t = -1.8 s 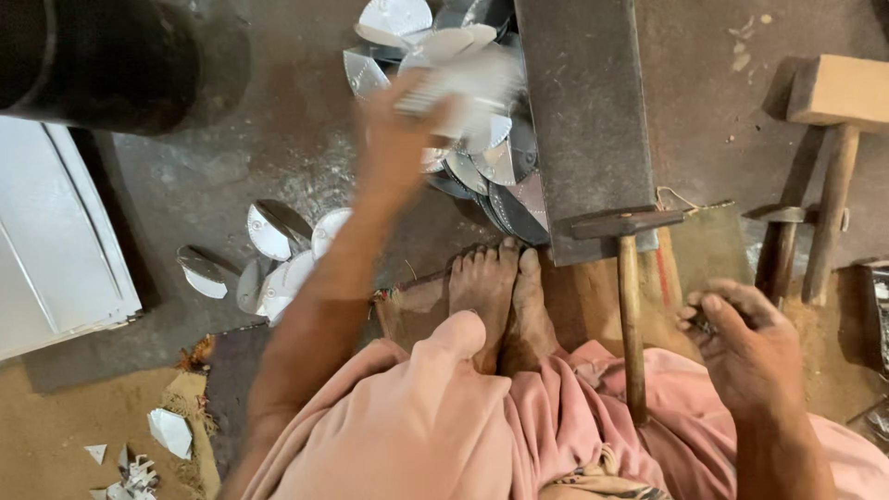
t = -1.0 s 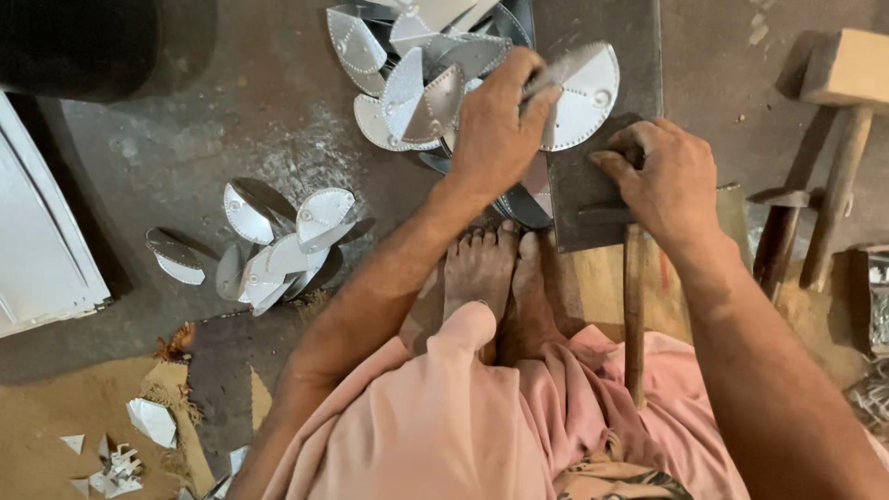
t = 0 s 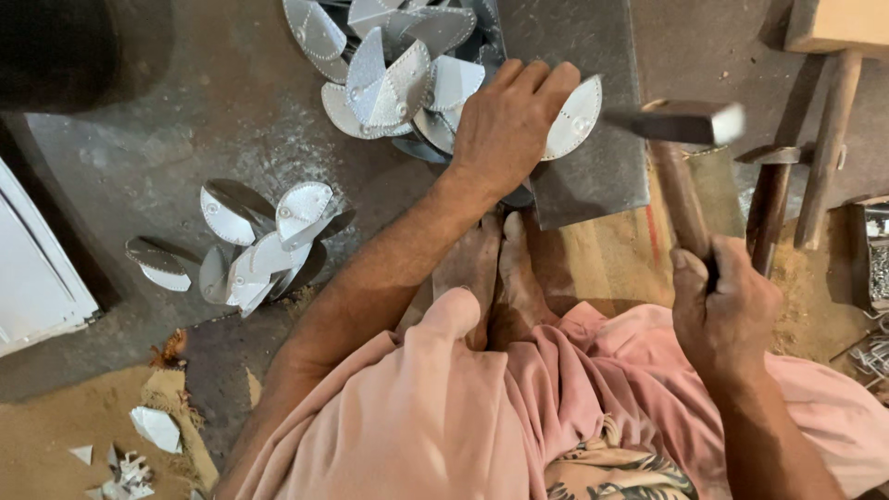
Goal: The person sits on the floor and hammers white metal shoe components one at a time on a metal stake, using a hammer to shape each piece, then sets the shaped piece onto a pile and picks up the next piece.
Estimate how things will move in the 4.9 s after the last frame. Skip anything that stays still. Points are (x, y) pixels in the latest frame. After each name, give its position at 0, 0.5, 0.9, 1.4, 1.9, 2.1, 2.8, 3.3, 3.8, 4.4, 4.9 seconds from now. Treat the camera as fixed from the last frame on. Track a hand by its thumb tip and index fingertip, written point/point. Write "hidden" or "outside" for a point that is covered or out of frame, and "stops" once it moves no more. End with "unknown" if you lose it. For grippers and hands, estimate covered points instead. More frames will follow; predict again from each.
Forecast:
wooden-handled metal hammer: (681, 187) (638, 182) (764, 164) (624, 245) (623, 262) (623, 262) (623, 262) (647, 251) (645, 162) (731, 169) (648, 224)
white folded metal piece: (567, 117) (568, 116) (567, 116) (567, 84) (578, 61) (568, 68) (589, 75) (595, 89) (599, 89) (597, 91) (588, 98)
left hand: (549, 101)/(563, 80) (552, 102)/(565, 84) (551, 102)/(562, 85) (538, 75)/(538, 41) (541, 68)/(541, 32) (532, 72)/(522, 66) (549, 88)/(539, 80) (555, 98)/(542, 93) (558, 101)/(548, 100) (549, 101)/(543, 97) (551, 104)/(541, 77)
right hand: (677, 246)/(695, 252) (652, 239)/(672, 233) (747, 239)/(747, 236) (642, 284)/(629, 307) (723, 236)/(716, 233) (691, 180)/(686, 177) (693, 159)/(695, 162) (661, 294)/(666, 301) (666, 234)/(687, 237) (710, 231)/(714, 242) (639, 276)/(639, 292)

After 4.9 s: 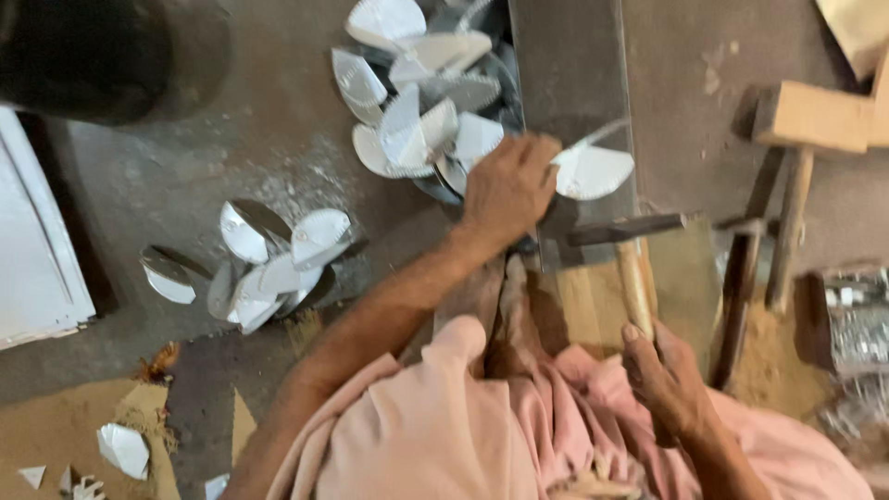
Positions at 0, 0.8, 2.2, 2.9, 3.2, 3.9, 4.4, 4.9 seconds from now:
wooden-handled metal hammer: (635, 282) (615, 307) (641, 261) (673, 226) (608, 261) (622, 304) stops
white folded metal piece: (590, 167) (525, 180) (533, 195) (534, 193) (515, 215) (227, 203) hidden hidden
white folded metal piece: (358, 79) (358, 79) (358, 79) (358, 79) (358, 79) (358, 79) (360, 83) (344, 91)
left hand: (559, 168)/(552, 146) (539, 161)/(517, 162) (541, 182)/(521, 177) (540, 177)/(523, 171) (517, 195)/(500, 191) (267, 234)/(244, 219) (362, 102)/(350, 37) (321, 114)/(328, 59)
right hand: (626, 329)/(626, 344) (655, 234)/(652, 232) (660, 318)/(660, 326) (702, 293)/(677, 312) (624, 302)/(634, 296) (642, 303)/(637, 291) (640, 286)/(638, 280) (648, 275)/(646, 281)

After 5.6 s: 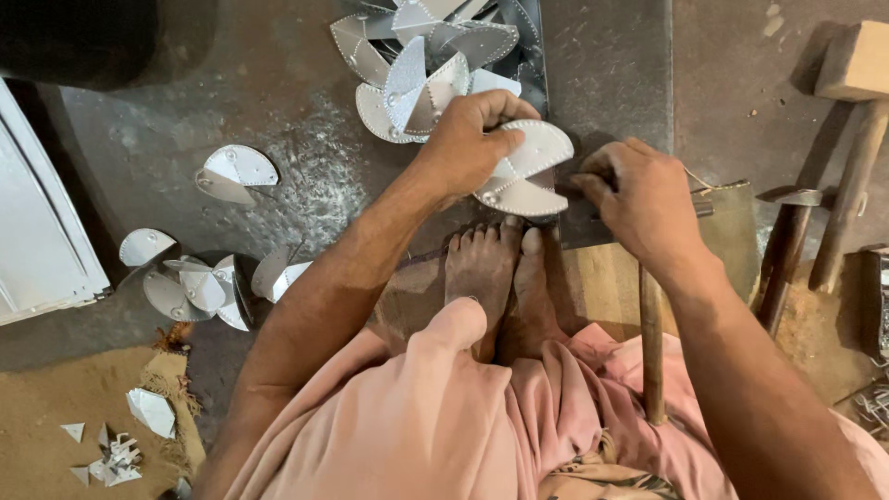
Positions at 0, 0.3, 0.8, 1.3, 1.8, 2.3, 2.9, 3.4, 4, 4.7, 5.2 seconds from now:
wooden-handled metal hammer: (650, 289) (650, 289) (664, 263) (667, 242) (642, 218) (678, 242) (653, 269) (638, 284) (638, 284) (638, 284) (656, 266)
white folded metal piece: (528, 164) (545, 159) (548, 172) (556, 171) (557, 170) (561, 168) (584, 111) (605, 111) (572, 53) (615, 99) (615, 115)
left hand: (522, 135)/(535, 122) (553, 130)/(541, 124) (560, 148)/(548, 136) (566, 150)/(554, 134) (566, 149)/(555, 129) (564, 139)/(557, 125) (571, 79)/(577, 48) (563, 124)/(558, 109) (549, 90)/(544, 98) (575, 112)/(566, 101) (576, 129)/(566, 119)
right hand: (582, 178)/(592, 168) (634, 164)/(647, 158) (650, 305)/(678, 312) (670, 274)/(689, 257) (654, 263)/(674, 242) (682, 258)/(657, 279) (647, 286)/(640, 317) (743, 276)/(740, 267) (615, 145)/(613, 142) (727, 192)/(720, 179) (659, 325)/(674, 329)

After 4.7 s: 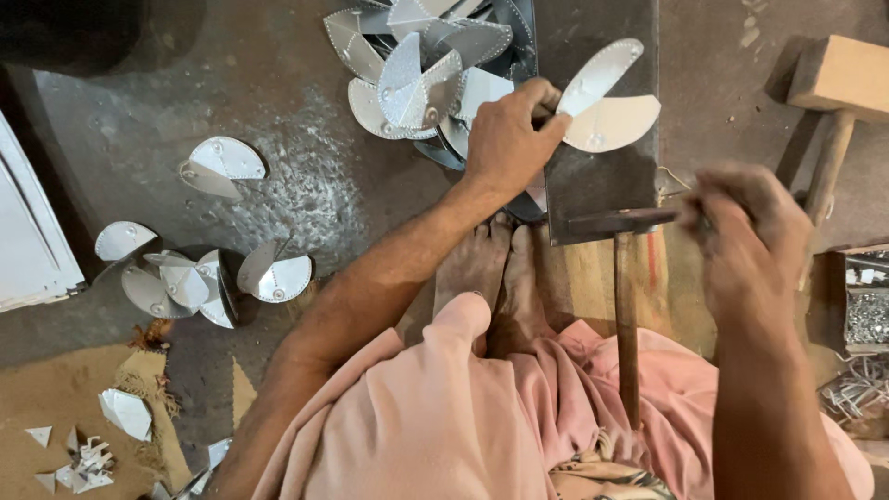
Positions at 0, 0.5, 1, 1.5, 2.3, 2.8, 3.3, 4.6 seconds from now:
wooden-handled metal hammer: (625, 285) (642, 265) (677, 228) (781, 224) (629, 287) (629, 287) (629, 287) (689, 235)
white folded metal piece: (606, 103) (606, 119) (611, 133) (612, 128) (589, 151) (552, 123) (568, 114) (579, 144)
left hand: (567, 114)/(558, 103) (568, 131)/(558, 121) (572, 136)/(563, 133) (564, 137)/(555, 137) (620, 107)/(654, 67) (540, 110)/(533, 88) (567, 100)/(548, 79) (568, 126)/(576, 113)
right hand: (711, 194)/(704, 182) (644, 323)/(658, 327) (667, 281)/(680, 274) (747, 279)/(735, 275) (696, 305)/(695, 287) (632, 176)/(646, 178) (684, 146)/(684, 162) (683, 264)/(683, 281)

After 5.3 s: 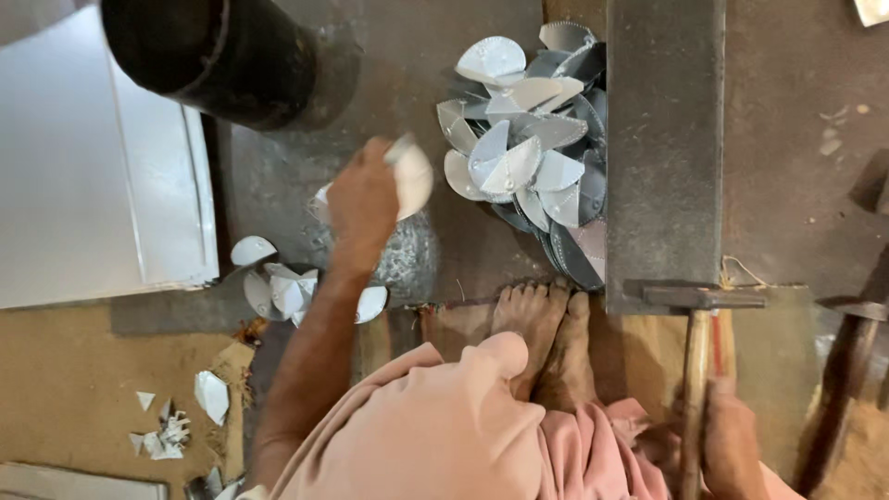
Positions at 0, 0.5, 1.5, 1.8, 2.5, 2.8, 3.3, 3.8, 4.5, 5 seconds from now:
wooden-handled metal hammer: (696, 361) (696, 361) (696, 361) (696, 361) (719, 325) (693, 293) (709, 323) (712, 308) (688, 361) (688, 361)
white folded metal piece: (404, 178) (334, 222) stops
white folded metal piece: (503, 158) (511, 162) (599, 220) (610, 243) (611, 248) (612, 251) (612, 252) (608, 250) (638, 204) (633, 132)
left hand: (388, 169)/(386, 153) (482, 189)/(513, 166) (611, 206)/(592, 210) (620, 234)/(603, 230) (617, 238)/(598, 231) (621, 237)/(606, 221) (617, 235)/(604, 227) (616, 222)/(603, 216) (609, 214)/(598, 208) (616, 171)/(619, 171)
right hand: (722, 382)/(690, 394) (720, 372)/(714, 354) (652, 249)/(660, 245) (719, 345)/(739, 344) (719, 367)/(743, 373) (704, 347)/(724, 341) (731, 340)/(740, 343) (712, 351)/(740, 365) (780, 400)/(768, 380) (683, 232)/(681, 227)

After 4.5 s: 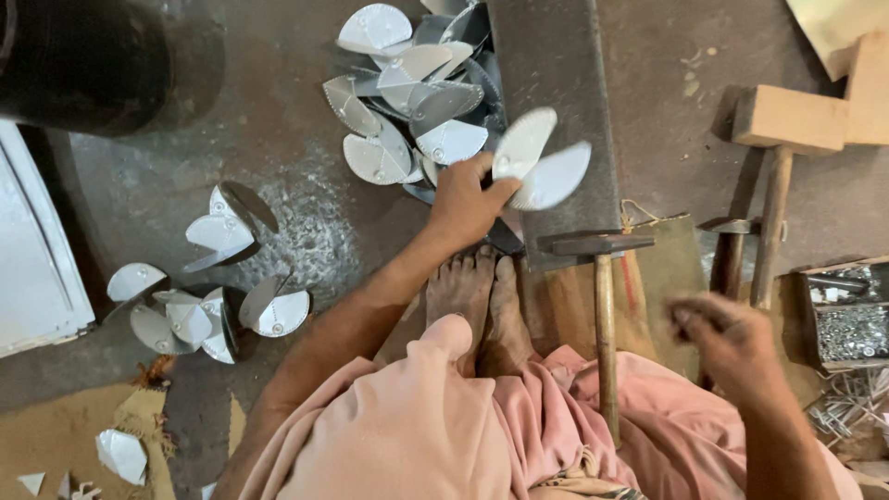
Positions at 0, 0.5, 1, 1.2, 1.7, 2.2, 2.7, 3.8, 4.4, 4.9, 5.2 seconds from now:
wooden-handled metal hammer: (604, 299) (604, 299) (604, 299) (604, 299) (604, 299) (627, 284) (606, 220) (748, 220) (602, 304) stops
white folded metal piece: (539, 162) (525, 92) (544, 96) (547, 99) (568, 126) (572, 148) (577, 152) (575, 156) (543, 155) (542, 167) (522, 152)
left hand: (514, 176)/(504, 172) (514, 133)/(517, 132) (522, 129)/(521, 142) (522, 132)/(517, 150) (535, 142)/(528, 133) (540, 162)/(531, 155) (539, 165)/(532, 160) (531, 168)/(528, 163) (552, 121)/(577, 102) (532, 144)/(527, 135) (511, 146)/(500, 118)
right hand: (677, 317)/(666, 302) (582, 183)/(578, 179) (591, 174)/(586, 169) (581, 173)/(579, 176) (653, 190)/(641, 183) (634, 340)/(645, 341) (633, 279)/(646, 269) (711, 273)/(704, 269) (642, 320)/(628, 310) (668, 247)/(665, 252) (581, 174)/(584, 177)

